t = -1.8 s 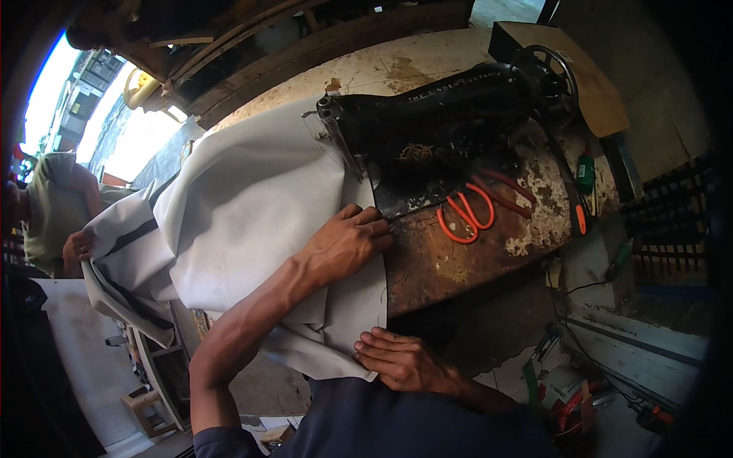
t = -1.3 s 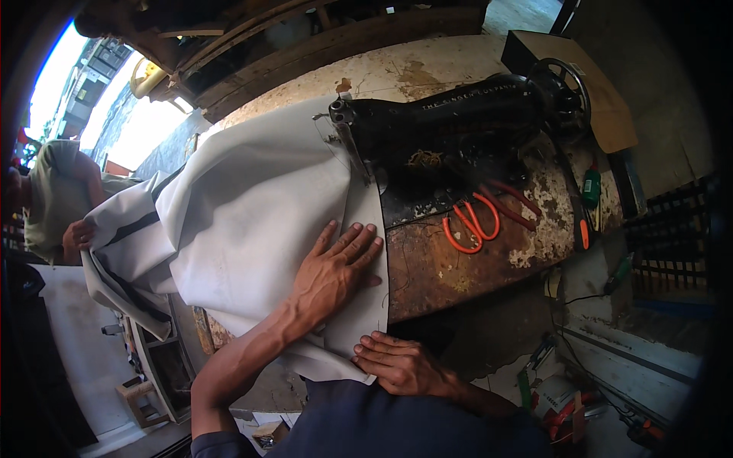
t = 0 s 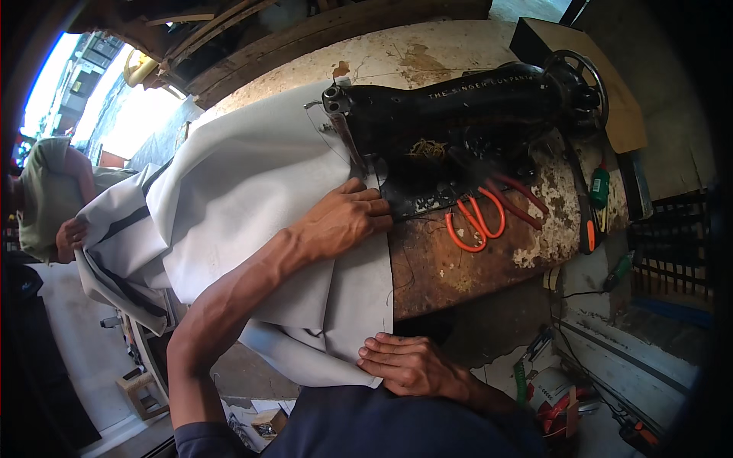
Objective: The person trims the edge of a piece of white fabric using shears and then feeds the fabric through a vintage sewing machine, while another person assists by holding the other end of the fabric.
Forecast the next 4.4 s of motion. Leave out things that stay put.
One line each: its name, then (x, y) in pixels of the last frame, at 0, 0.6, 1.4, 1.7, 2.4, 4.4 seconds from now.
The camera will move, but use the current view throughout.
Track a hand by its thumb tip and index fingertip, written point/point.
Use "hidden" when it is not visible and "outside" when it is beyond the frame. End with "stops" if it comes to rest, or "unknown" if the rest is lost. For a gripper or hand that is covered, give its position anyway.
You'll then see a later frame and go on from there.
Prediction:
white fabric cover with black stripe: (246, 218) (245, 213) (244, 230) (240, 232) (253, 213) (251, 172)
left hand: (370, 227)/(384, 223) (372, 227)/(387, 220) (381, 265)/(392, 226) (384, 266)/(392, 225) (385, 271)/(394, 229) (351, 326)/(362, 290)
right hand: (386, 371)/(362, 361) (383, 372)/(364, 360) (392, 157)/(389, 141) (393, 133)/(385, 117) (361, 121)/(350, 99) (406, 259)/(380, 247)

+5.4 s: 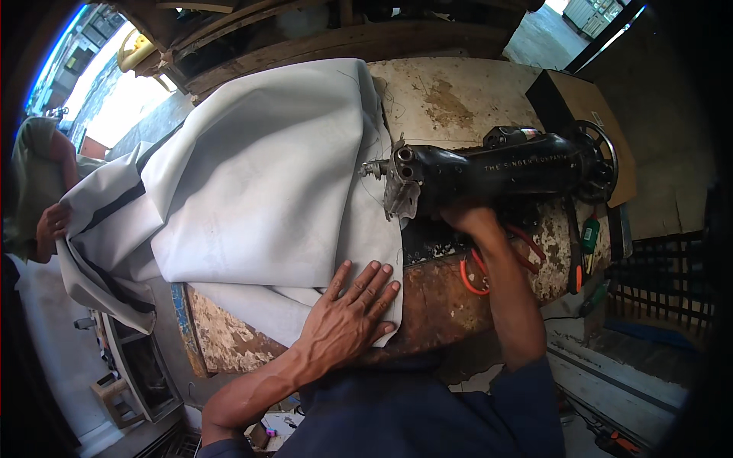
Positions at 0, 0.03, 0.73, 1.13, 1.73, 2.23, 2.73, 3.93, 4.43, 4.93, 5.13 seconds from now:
white fabric cover with black stripe: (258, 200) (257, 197) (264, 182) (269, 169) (267, 160) (259, 163) (257, 163) (237, 165) (228, 161) (231, 151) (216, 159)
left hand: (391, 326)/(395, 284) (392, 325)/(398, 283) (396, 317)/(401, 278) (393, 299)/(398, 262) (389, 282)/(395, 244) (396, 282)/(401, 248) (404, 274)/(400, 254) (401, 253)/(408, 231) (392, 248)/(402, 227) (394, 246)/(403, 224) (365, 244)/(372, 222)
right hand: (422, 205)/(419, 200) (421, 184)/(417, 182) (368, 131)/(378, 130) (366, 115)/(375, 112) (366, 97)/(378, 102) (368, 89)/(379, 92) (367, 82)/(374, 79) (393, 101)/(404, 114) (469, 154)/(424, 153) (618, 157)/(620, 169) (592, 233)/(589, 234)

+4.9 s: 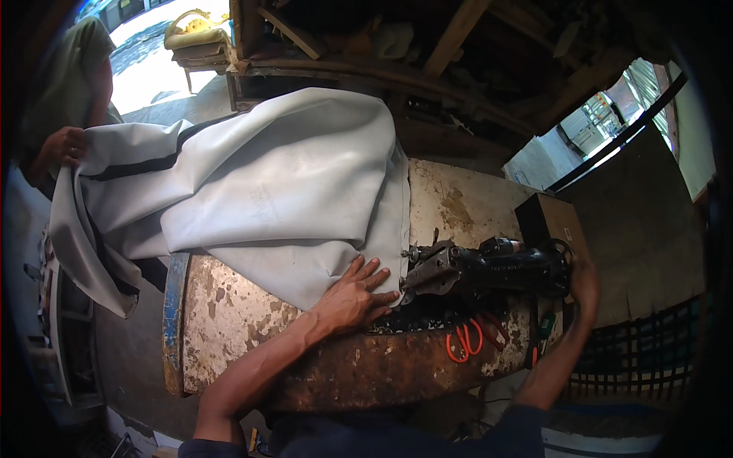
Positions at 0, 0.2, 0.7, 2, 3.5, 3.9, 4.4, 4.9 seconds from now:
white fabric cover with black stripe: (263, 189) (249, 190) (228, 194) (225, 239) (223, 230) (220, 235) (216, 244) (219, 245)
orange-handled shears: (463, 334) (463, 334) (421, 353) (386, 386) (360, 377) (314, 366) (337, 408) (313, 396)
left hand: (387, 313)/(397, 296) (363, 307)/(372, 290) (270, 307)/(271, 288) (322, 375)/(321, 369) (286, 310)/(283, 308) (279, 313)/(275, 311) (282, 348)/(279, 345) (289, 359)/(282, 353)
right hand: (574, 261)/(573, 269) (546, 315)/(543, 317) (423, 369)/(429, 335) (389, 368)/(368, 366) (340, 358)/(338, 347) (314, 335)/(294, 352) (344, 387)/(320, 394) (321, 364)/(303, 392)

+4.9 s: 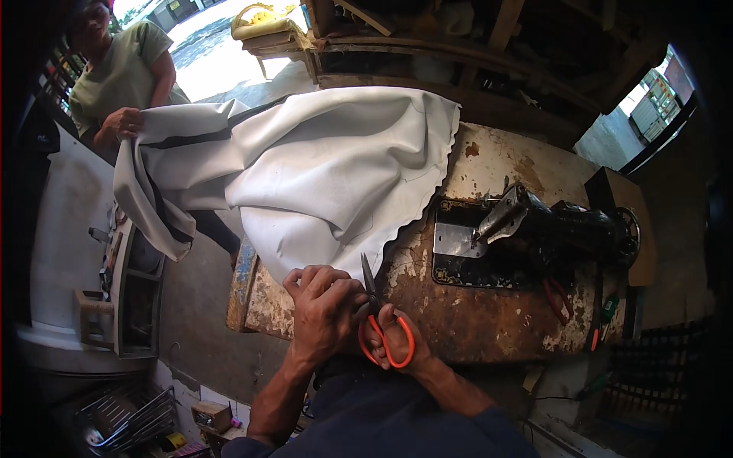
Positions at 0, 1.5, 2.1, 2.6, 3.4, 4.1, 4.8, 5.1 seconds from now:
white fabric cover with black stripe: (309, 181) (284, 202) (238, 209) (219, 217) (227, 224) (257, 207) (270, 207) (273, 205)
orange-handled shears: (379, 318) (424, 317) (282, 349) (235, 290) (252, 300) (356, 189) (372, 212) (365, 214)
left hand: (361, 297)/(355, 289) (211, 275)/(219, 279) (183, 265)/(193, 270) (187, 273)/(198, 276) (186, 282)/(194, 283) (275, 260)/(264, 243) (319, 221)/(309, 207) (164, 236)/(169, 234)
right hand: (392, 304)/(367, 336) (379, 339)/(394, 299) (279, 376)/(281, 324) (227, 315)/(240, 276) (239, 316)/(256, 284) (359, 203)/(355, 177) (367, 222)/(371, 201) (364, 225)/(369, 202)

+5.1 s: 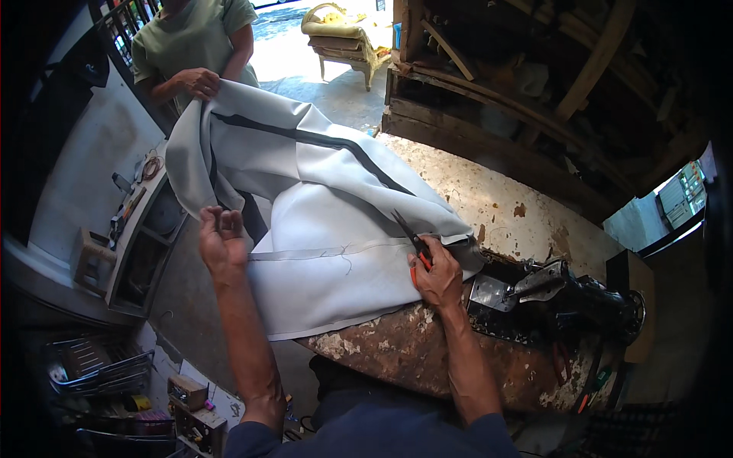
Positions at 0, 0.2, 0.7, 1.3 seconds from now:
left hand: (211, 211)/(216, 211) (235, 228)/(224, 208) (256, 208)/(245, 201) (342, 255)/(341, 254)

